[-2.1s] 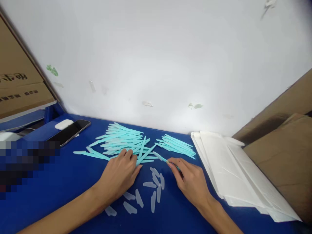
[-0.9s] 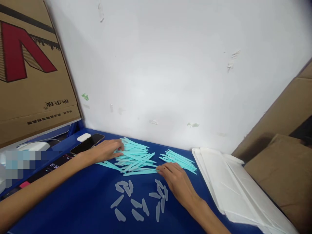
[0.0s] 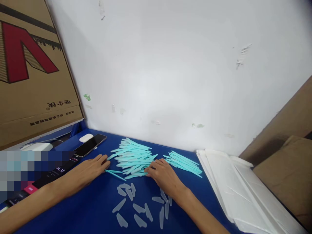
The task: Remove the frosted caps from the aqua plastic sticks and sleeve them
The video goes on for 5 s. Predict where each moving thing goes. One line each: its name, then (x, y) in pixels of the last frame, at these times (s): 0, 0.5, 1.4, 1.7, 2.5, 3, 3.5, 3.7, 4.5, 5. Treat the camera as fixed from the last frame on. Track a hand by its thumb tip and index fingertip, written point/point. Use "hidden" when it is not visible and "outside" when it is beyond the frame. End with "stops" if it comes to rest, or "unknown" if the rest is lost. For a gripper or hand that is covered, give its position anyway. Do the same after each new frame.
aqua plastic stick: hidden hidden hidden hidden (178, 172) (170, 180) (168, 179) (169, 180) (168, 184) (168, 184)
frosted plastic cap: hidden hidden hidden hidden hidden (151, 168) (152, 170) (152, 171) (154, 174) (154, 174)
right hand: (148, 174)/(146, 173) (155, 168)/(153, 168) (188, 174)/(182, 167) (188, 174)/(182, 163) (194, 180)/(179, 167) (183, 185)/(170, 172) (183, 186)/(171, 174) (183, 186)/(172, 174) (180, 189)/(169, 176) (181, 189)/(169, 177)

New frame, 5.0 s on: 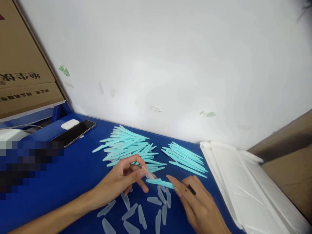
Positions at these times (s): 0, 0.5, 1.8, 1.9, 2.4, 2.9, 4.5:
aqua plastic stick: (188, 169) (188, 169) (188, 169) (188, 169) (188, 169) (188, 169) (171, 181)
frosted plastic cap: (149, 175) (149, 175) (149, 175) (149, 175) (151, 176) (152, 182) hidden
left hand: (151, 167)/(146, 173) (150, 166)/(146, 173) (149, 169)/(144, 175) (150, 172)/(144, 176) (151, 174)/(146, 180) (152, 181)/(150, 188) unknown
right hand: (183, 191)/(169, 176) (182, 191)/(169, 177) (182, 191)/(172, 178) (183, 191)/(172, 178) (184, 189)/(173, 177) (181, 191)/(171, 176) (185, 185)/(177, 182)

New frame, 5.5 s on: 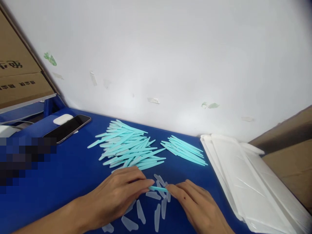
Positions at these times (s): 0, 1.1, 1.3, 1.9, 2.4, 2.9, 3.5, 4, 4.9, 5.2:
aqua plastic stick: hidden hidden hidden hidden (169, 175) (164, 179) (159, 187) (160, 176) hidden hidden
aqua plastic stick: hidden hidden hidden hidden (170, 171) (168, 174) (160, 181) (171, 174) (174, 172) (171, 173)
frosted plastic cap: hidden (125, 195) (122, 195) (134, 168) (137, 163) (143, 173) (145, 184) (142, 167) hidden hidden
left hand: (143, 188)/(157, 183) (120, 196)/(130, 196) (122, 197)/(126, 197) (137, 169)/(139, 168) (139, 163)/(133, 166) (143, 172)/(137, 174) (149, 182)/(141, 185) (140, 166)/(138, 168) unknown
right hand: (178, 197)/(166, 187) (195, 166)/(189, 154) (195, 170)/(189, 156) (193, 173)/(192, 160) (184, 186)/(175, 175) (181, 187)/(172, 178) (175, 192)/(165, 183) (183, 187)/(176, 177) (181, 178)/(175, 169) (180, 180)/(172, 171)

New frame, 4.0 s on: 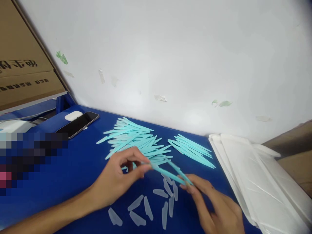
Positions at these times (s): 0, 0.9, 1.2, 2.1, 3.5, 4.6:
aqua plastic stick: (180, 173) (183, 171) (180, 172) (172, 182) hidden hidden
frosted plastic cap: (136, 203) (136, 199) (136, 198) (151, 180) hidden hidden
right hand: (193, 187)/(186, 176) (190, 178)/(183, 169) (189, 180)/(181, 170) (197, 191)/(183, 181) (201, 167)/(193, 158) (212, 171)/(198, 151)

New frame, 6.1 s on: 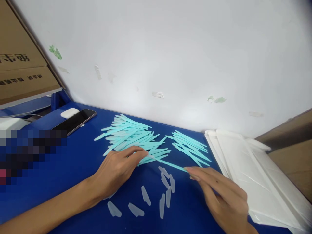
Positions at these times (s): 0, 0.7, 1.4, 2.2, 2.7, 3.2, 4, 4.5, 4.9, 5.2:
aqua plastic stick: (175, 166) (169, 172) (168, 170) hidden hidden hidden hidden hidden hidden hidden
aqua plastic stick: hidden hidden hidden hidden hidden (185, 150) (176, 164) (179, 163) (182, 161) (170, 170)
frosted plastic cap: (151, 157) (151, 164) (151, 164) hidden hidden hidden hidden hidden hidden hidden
frosted plastic cap: (146, 196) (146, 196) (146, 196) (146, 196) (146, 196) (152, 192) (149, 155) (151, 156) (150, 154) (154, 168)
left hand: (136, 156)/(148, 153) (142, 164)/(152, 161) (144, 165)/(154, 159) (135, 144)/(138, 143) (144, 180)/(151, 182) (146, 190)/(148, 195) (144, 154)/(148, 152) (144, 156)/(149, 155) (144, 155)/(150, 155) (148, 166)/(157, 165)
right hand: (198, 175)/(188, 171) (195, 180)/(182, 173) (189, 177)/(182, 175) (197, 160)/(194, 150) (203, 162)/(195, 150) (199, 161)/(196, 157) (195, 170)/(188, 166) (197, 169)/(191, 164) (198, 168)/(192, 164) (193, 174)/(185, 171)

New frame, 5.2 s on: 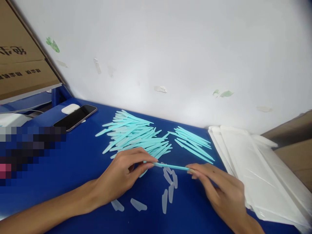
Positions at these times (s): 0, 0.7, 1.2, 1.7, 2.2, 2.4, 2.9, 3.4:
aqua plastic stick: hidden (188, 149) (189, 150) (187, 154) (180, 162) (180, 167) (179, 172) (172, 177)
frosted plastic cap: (138, 205) (138, 205) (138, 205) (146, 202) (150, 182) (148, 184) (154, 171) (160, 176)
left hand: (150, 162)/(160, 161) (137, 145)/(141, 141) (144, 183)/(146, 181) (138, 202)/(144, 204) (147, 185)/(151, 182) (146, 189)/(150, 183) (152, 174)/(157, 171) (154, 178)/(162, 170)
right hand: (197, 170)/(189, 167) (198, 157)/(195, 148) (198, 157)/(198, 157) (201, 160)/(199, 158) (196, 164)/(194, 164) (197, 167)/(194, 168) (197, 170)/(194, 172) (188, 176)/(185, 178)

